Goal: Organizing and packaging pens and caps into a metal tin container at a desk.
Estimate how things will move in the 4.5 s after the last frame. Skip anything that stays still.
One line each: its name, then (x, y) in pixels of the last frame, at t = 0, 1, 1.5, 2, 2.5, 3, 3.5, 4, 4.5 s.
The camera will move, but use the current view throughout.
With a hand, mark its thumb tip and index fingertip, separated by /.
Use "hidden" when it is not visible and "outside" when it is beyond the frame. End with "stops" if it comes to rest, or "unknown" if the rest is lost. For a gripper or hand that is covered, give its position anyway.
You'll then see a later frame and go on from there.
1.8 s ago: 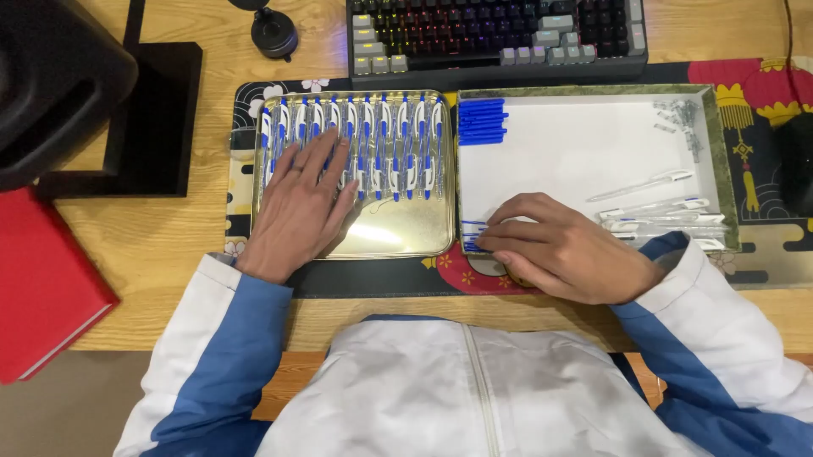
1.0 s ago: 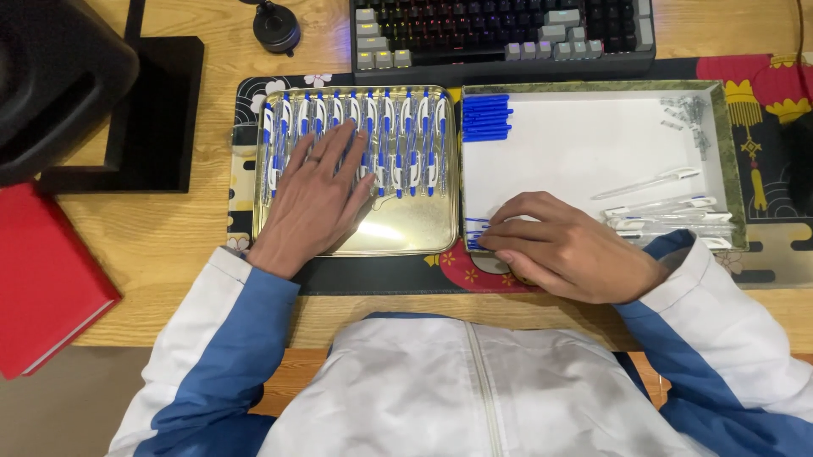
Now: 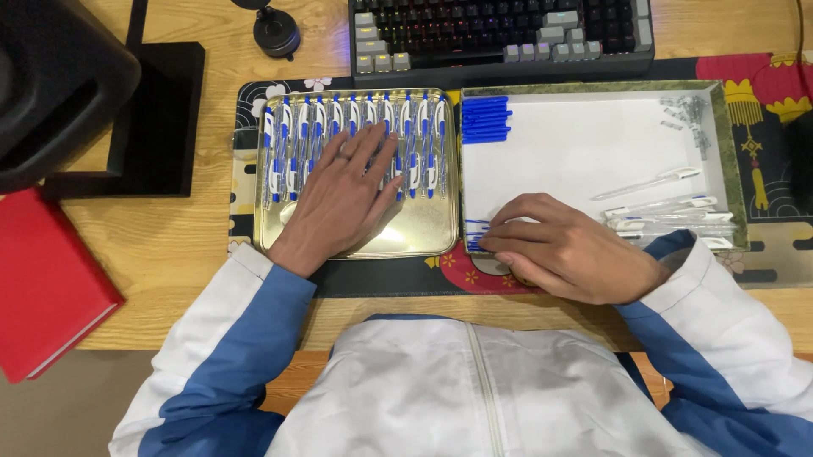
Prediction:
clear pen barrel with white clip: (648, 184) (648, 184) (648, 184) (648, 184) (648, 184) (648, 184) (648, 184) (648, 184) (610, 180)
left hand: (405, 182)/(397, 142) (427, 189)/(422, 145) (444, 190)/(447, 145) (445, 187)/(441, 144) (452, 191)/(450, 147) (450, 186)/(448, 146) (449, 191)/(450, 147) (450, 192)/(444, 134) (440, 197)/(445, 145)
right hand: (497, 252)/(486, 250) (496, 254)/(487, 251) (495, 257)/(487, 251) (495, 258)/(487, 253) (496, 258)/(487, 252) (496, 257)/(490, 252) (507, 247)/(500, 243) (524, 244)/(500, 223) (618, 206)/(600, 175)

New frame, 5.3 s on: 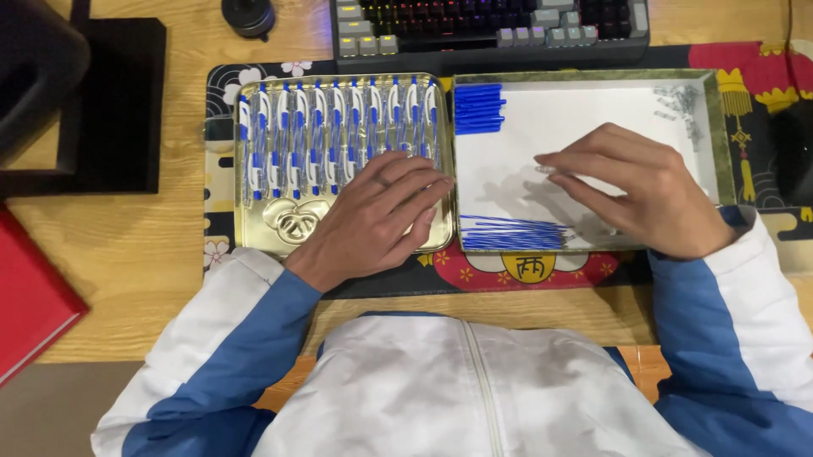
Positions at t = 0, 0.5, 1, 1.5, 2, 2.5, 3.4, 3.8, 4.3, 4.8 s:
clear pen barrel with white clip: (554, 169) (475, 222) (498, 205) (498, 204) (496, 203) (491, 194) (496, 210) (495, 209) (496, 210) (495, 202)
thin blue ink refill: hidden hidden hidden hidden hidden hidden hidden hidden (519, 223) (571, 174)
left hand: (435, 207)/(450, 184) (461, 230)/(470, 203) (446, 210)/(455, 190) (446, 209)/(454, 189) (445, 209)/(450, 192) (442, 205)/(447, 186) (446, 213)/(454, 193) (445, 212)/(453, 192) stops
right hand: (556, 185)/(540, 159) (488, 238)/(486, 226) (615, 131)/(613, 125) (670, 127)/(676, 125) (648, 136)/(657, 137) (564, 203)/(555, 191) (514, 246)/(523, 226) (512, 241)/(510, 231) (516, 238)/(519, 227) (572, 188)/(578, 189)

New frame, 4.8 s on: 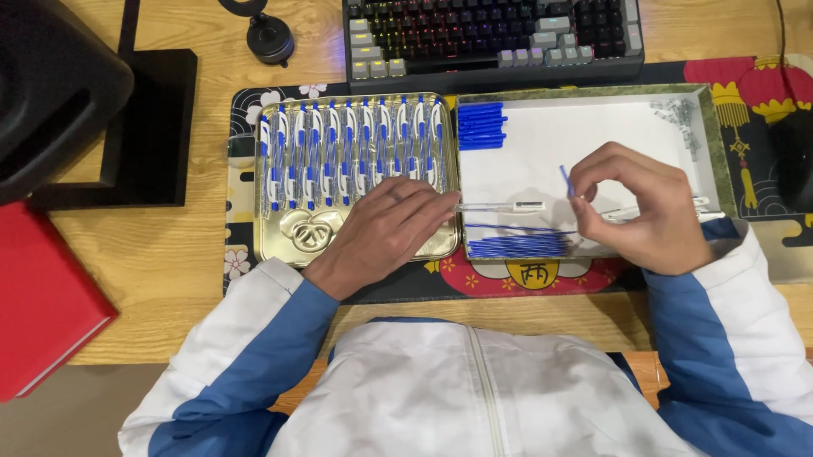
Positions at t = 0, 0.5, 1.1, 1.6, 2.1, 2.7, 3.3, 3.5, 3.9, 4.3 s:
clear pen barrel with white clip: (495, 207) (489, 196) (489, 197) (489, 199) (492, 199) (493, 204) (493, 206) (491, 203) (482, 191) (483, 187)
thin blue ink refill: (568, 183) (623, 180) (598, 181) (485, 201) (485, 199) (485, 205) (486, 208) (484, 204) (477, 192) (477, 188)
blue pen plunger: hidden hidden hidden hidden (480, 144) (483, 150) (503, 186) (512, 192) (543, 176) (558, 171)
left hand: (450, 215)/(458, 194) (444, 210)/(453, 189) (441, 210)/(453, 192) (445, 212)/(454, 190) (445, 210)/(454, 190) (449, 218)/(458, 198) (446, 219)/(464, 198) (448, 216)/(463, 195) (440, 203)/(449, 183) (438, 204)/(450, 180)
right hand: (569, 196)/(575, 197) (617, 180)/(625, 175) (578, 189)/(582, 178) (520, 256)/(491, 234) (506, 211)/(493, 172) (502, 219)/(493, 184) (514, 206)/(512, 186) (516, 212)/(520, 187) (549, 176)/(540, 169) (562, 166)/(555, 164)

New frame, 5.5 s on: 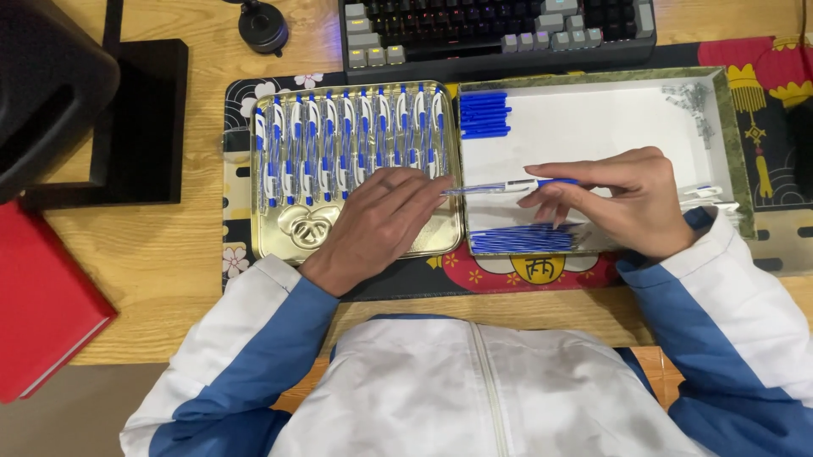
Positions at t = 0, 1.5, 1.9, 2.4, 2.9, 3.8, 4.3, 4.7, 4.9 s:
clear pen barrel with white clip: (488, 189) (515, 220) (514, 213) (490, 211) (325, 203) stops
left hand: (439, 201)/(448, 178) (455, 222)/(468, 204) (468, 236)/(472, 205) (438, 212)/(451, 195) (298, 215)/(312, 199) (298, 218)/(299, 202) stops
right hand: (543, 195)/(530, 172) (519, 239)/(504, 211) (517, 229)/(506, 208) (513, 226)/(493, 202) (522, 193)/(494, 192) (514, 207)/(497, 193) (510, 208)/(498, 200) (515, 216)/(511, 205) (524, 214)/(520, 199)

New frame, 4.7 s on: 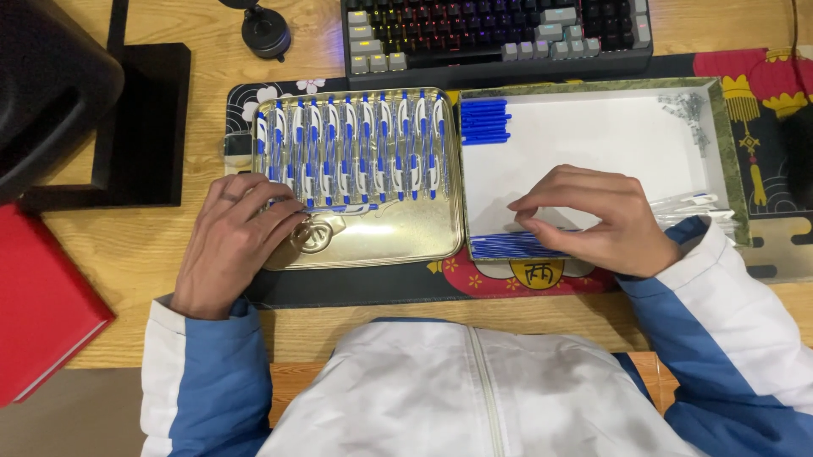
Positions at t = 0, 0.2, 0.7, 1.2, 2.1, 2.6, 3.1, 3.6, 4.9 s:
clear pen barrel with white clip: (321, 208) (323, 208) (318, 201) (308, 116) (315, 99) stops
clear pen barrel with white clip: hidden hidden hidden hidden hidden hidden (638, 211) (632, 173) (703, 127)
left hand: (301, 221)/(301, 206) (303, 221)/(304, 210) (299, 206)/(299, 196) (296, 118)/(286, 104) (302, 104)/(288, 88) (279, 100)/(284, 105) (325, 130)/(316, 138) (319, 131)/(312, 141) (337, 143)/(327, 143)
right hand: (520, 223)/(516, 212) (528, 221)/(525, 206) (552, 205)/(540, 210) (549, 201)/(538, 204) (549, 197)/(540, 193) (580, 198)/(581, 182) (619, 219)/(607, 216) (632, 182)/(623, 172) (698, 141)/(720, 147)

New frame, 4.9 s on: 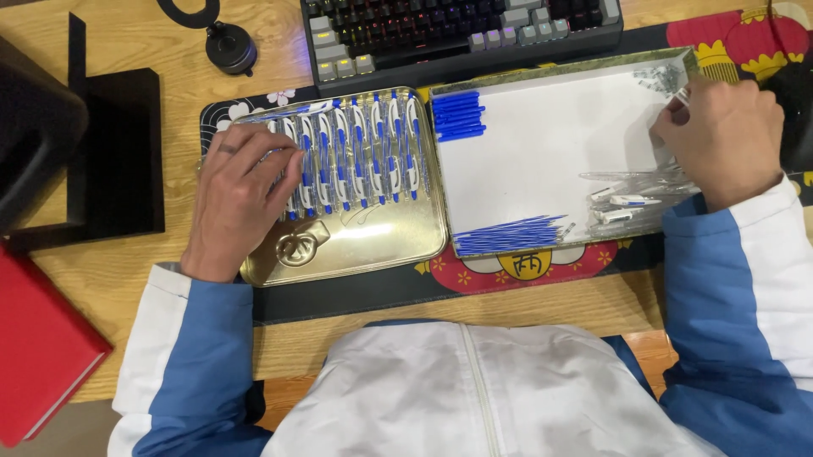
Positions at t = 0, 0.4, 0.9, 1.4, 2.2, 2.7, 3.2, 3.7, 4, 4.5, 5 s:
clear pen barrel with white clip: (681, 98) (585, 144) (501, 386) (503, 279) (469, 230) (433, 185) stops
thin blue ink refill: hidden hidden hidden hidden hidden hidden (492, 234) (495, 202) (523, 178) (511, 174) (566, 156)
left hand: (305, 155)/(296, 156) (369, 190)/(365, 180) (485, 321)/(513, 287) (463, 272)/(482, 256) (437, 241)/(447, 220) (395, 199)/(411, 180) (401, 211)/(414, 192) (404, 207)/(403, 197) stops
right hand: (677, 113)/(699, 117) (548, 158)/(550, 142) (486, 374)/(458, 373) (530, 286)/(520, 285) (513, 234)/(506, 228) (493, 243)/(488, 225) (489, 234)/(485, 227) (503, 217)/(484, 193) (523, 181)/(503, 171) (515, 174)/(515, 162) (583, 145)/(572, 145)

